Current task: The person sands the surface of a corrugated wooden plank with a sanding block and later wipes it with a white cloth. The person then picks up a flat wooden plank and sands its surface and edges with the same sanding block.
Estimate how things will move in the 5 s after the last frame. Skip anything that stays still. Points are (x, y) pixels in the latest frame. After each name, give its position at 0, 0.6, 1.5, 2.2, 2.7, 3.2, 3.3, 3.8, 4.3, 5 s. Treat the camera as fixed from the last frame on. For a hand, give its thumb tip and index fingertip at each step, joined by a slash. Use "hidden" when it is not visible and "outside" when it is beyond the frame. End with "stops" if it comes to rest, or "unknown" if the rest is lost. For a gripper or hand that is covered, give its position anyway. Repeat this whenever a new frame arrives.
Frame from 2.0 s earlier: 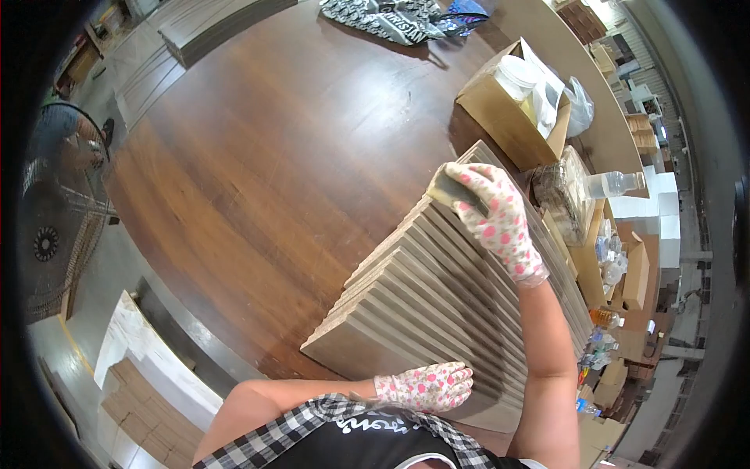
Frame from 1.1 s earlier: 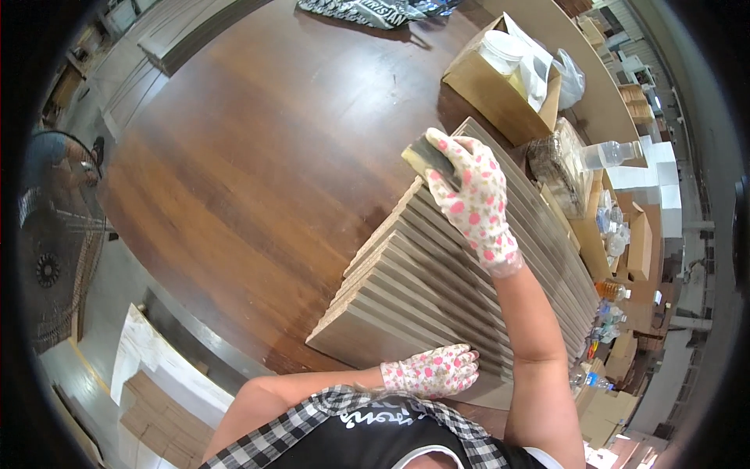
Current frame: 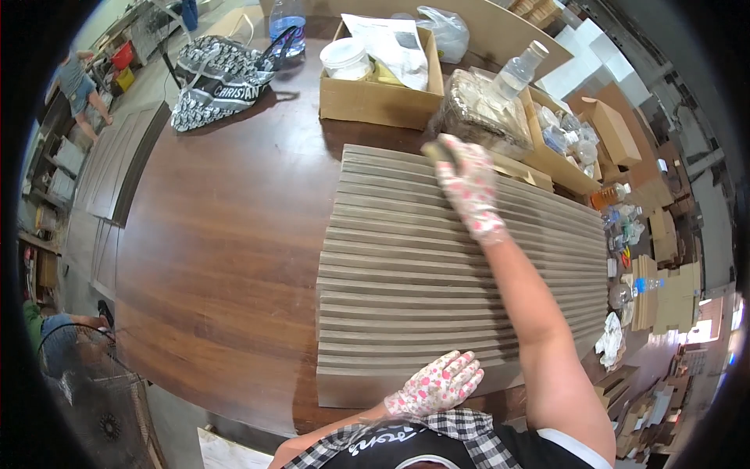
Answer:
sanding block: (438, 154) (458, 163) (539, 190) (604, 208) (603, 213) (548, 209) (579, 217) (612, 233) (535, 205) (462, 185)
left hand: (464, 388)/(479, 372) (460, 388)/(477, 372) (445, 372)/(453, 365) (431, 372)/(431, 346) (433, 372)/(431, 347) (424, 371)/(426, 347) (424, 371)/(425, 347) (434, 371)/(437, 346) (447, 372)/(453, 354) (457, 387)/(477, 373)
right hand: (434, 156)/(446, 141) (461, 166)/(470, 148) (536, 195)/(545, 182) (602, 204)/(608, 200) (602, 210)/(610, 207) (548, 213)/(554, 196) (579, 218)/(587, 210) (611, 231)/(620, 226) (532, 209)/(546, 193) (459, 188)/(475, 166)

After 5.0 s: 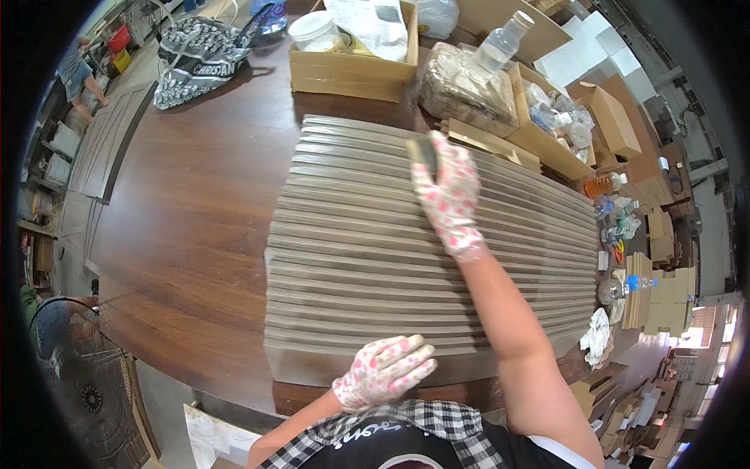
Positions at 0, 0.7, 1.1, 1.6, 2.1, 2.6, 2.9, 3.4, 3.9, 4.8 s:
sanding block: (422, 156) (309, 153) (292, 160) (465, 173) (565, 214) (589, 223) (535, 209) (546, 218) (561, 236) (595, 224)
left hand: (412, 374)/(433, 361) (425, 379)/(441, 365) (424, 379)/(440, 367) (412, 379)/(430, 366) (406, 361)/(418, 357) (390, 350)/(395, 334) (374, 347)/(375, 325) (371, 346)/(376, 323) (366, 345)/(375, 322) (382, 350)/(378, 323)
right hand: (418, 159)/(437, 136) (314, 165)/(311, 129) (296, 171)/(296, 137) (466, 181)/(480, 158) (563, 209)/(574, 207) (587, 222)/(594, 213) (539, 212)/(548, 198) (548, 222)/(555, 210) (559, 244)/(570, 225) (597, 233)/(602, 216)

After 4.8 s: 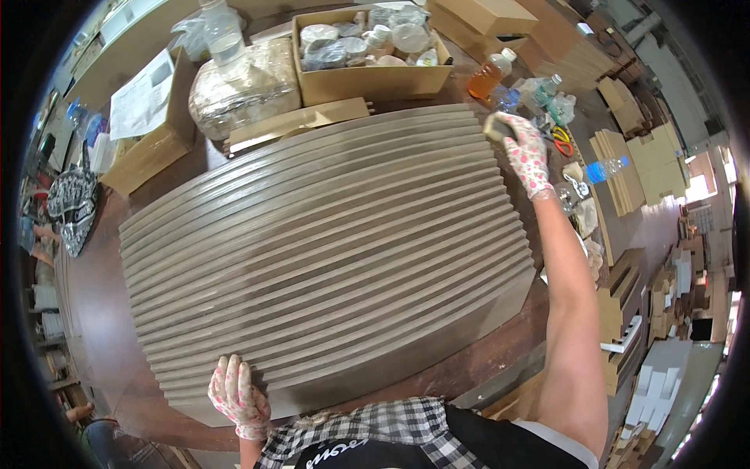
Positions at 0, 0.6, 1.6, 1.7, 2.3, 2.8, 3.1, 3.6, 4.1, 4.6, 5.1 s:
sanding block: (498, 130) (245, 198) (509, 153) (514, 147) (318, 206) (470, 156) (275, 212) (265, 220) (151, 254) (119, 285) (329, 182)
left hand: (252, 386)/(241, 362) (260, 382)/(257, 362) (168, 383)/(151, 376) (162, 392)/(149, 380) (163, 396)/(148, 382) (164, 393)/(156, 376) (179, 392)/(157, 379) (212, 404)/(172, 369) (215, 403)/(185, 367) stops
right hand: (507, 140)/(502, 115) (251, 208)/(248, 175) (510, 156)/(517, 137) (511, 152)/(521, 132) (325, 214)/(317, 179) (469, 160)/(479, 136) (276, 217)/(279, 186) (263, 227)/(266, 192) (155, 262)/(143, 230) (129, 291)/(109, 270) (333, 189)/(327, 154)

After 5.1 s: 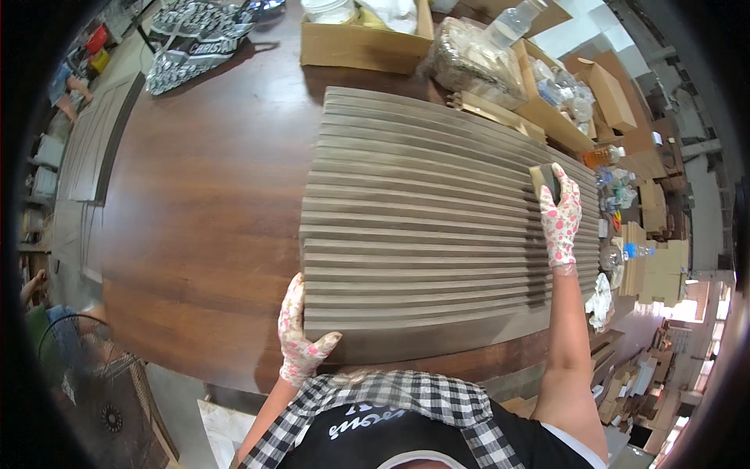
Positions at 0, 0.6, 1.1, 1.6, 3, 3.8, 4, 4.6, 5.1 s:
sanding block: (545, 182) (311, 186) (314, 178) (341, 186) (608, 216) (586, 220) (602, 229) (505, 212) (577, 220)
left hand: (343, 334)/(306, 282) (351, 332)/(312, 280) (351, 330)/(312, 278) (337, 330)/(299, 279) (213, 303)/(202, 281) (212, 307)/(197, 288) (224, 306)/(210, 284) (241, 307)/(225, 287) (247, 309)/(237, 288)
right hand: (545, 187)/(555, 166) (314, 194)/(309, 158) (325, 190)/(322, 149) (350, 200)/(345, 165) (606, 214)/(613, 209) (587, 229)/(595, 214) (602, 233)/(612, 221) (508, 217)/(512, 195) (577, 222)/(588, 208)

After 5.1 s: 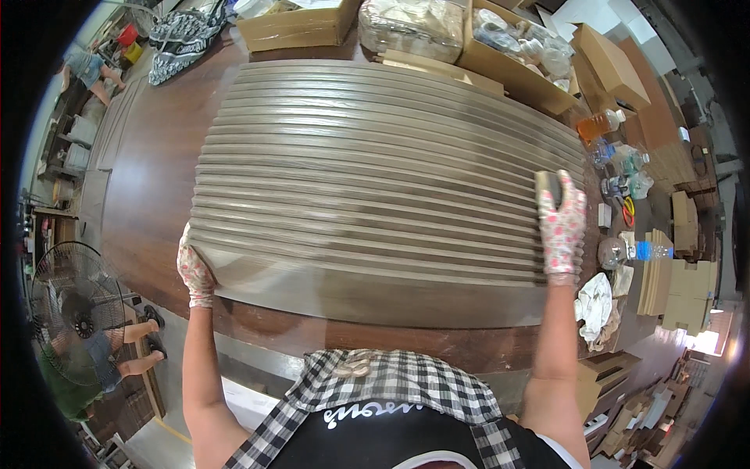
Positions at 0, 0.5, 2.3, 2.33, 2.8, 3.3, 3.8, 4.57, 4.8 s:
sanding block: (548, 188) (289, 134) (482, 186) (491, 192) (431, 171) (498, 191) (518, 193) (550, 221) (600, 237)
left hand: (192, 248)/(190, 231) (202, 243)/(206, 225) (217, 245)/(222, 222) (216, 244)/(221, 222) (210, 241)/(217, 223) (186, 243)/(182, 231) (175, 242)/(163, 232) (171, 243)/(160, 231) (181, 238)/(172, 227)
right hand: (547, 190)/(563, 173) (294, 148)/(300, 116) (473, 182)/(494, 167) (469, 179)/(490, 165) (430, 176)/(446, 159) (500, 194)/(510, 178) (517, 196)/(529, 175) (559, 231)/(571, 212) (600, 240)/(614, 228)

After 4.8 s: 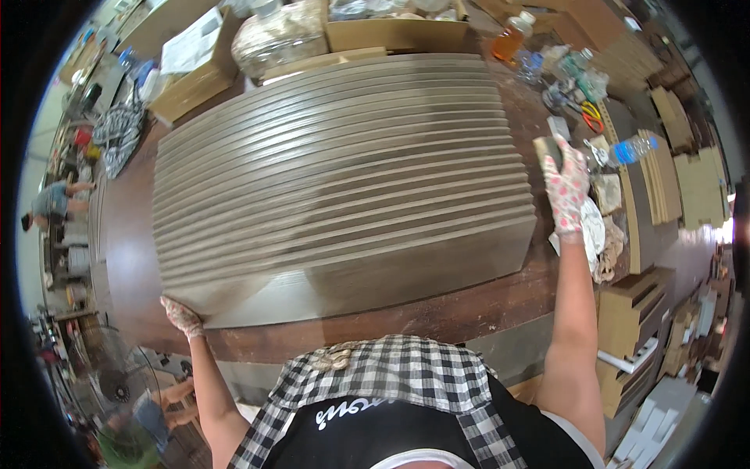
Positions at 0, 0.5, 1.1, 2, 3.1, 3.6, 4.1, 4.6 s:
sanding block: (547, 152) (298, 184) (264, 196) (395, 170) (152, 255) (341, 192) (518, 170) (188, 247)
left hand: (172, 299)/(162, 293) (179, 300)/(176, 294) (185, 297)/(177, 283) (182, 299)/(182, 287) (187, 292)/(184, 277) (181, 299)/(178, 289) (176, 298)/(168, 289) (190, 294)/(188, 284)
right hand: (549, 156)/(558, 136) (297, 197)/(305, 161) (267, 203)/(262, 169) (404, 181)/(399, 151) (153, 260)/(147, 236) (355, 205)/(343, 173) (517, 174)/(531, 149) (191, 259)/(180, 228)

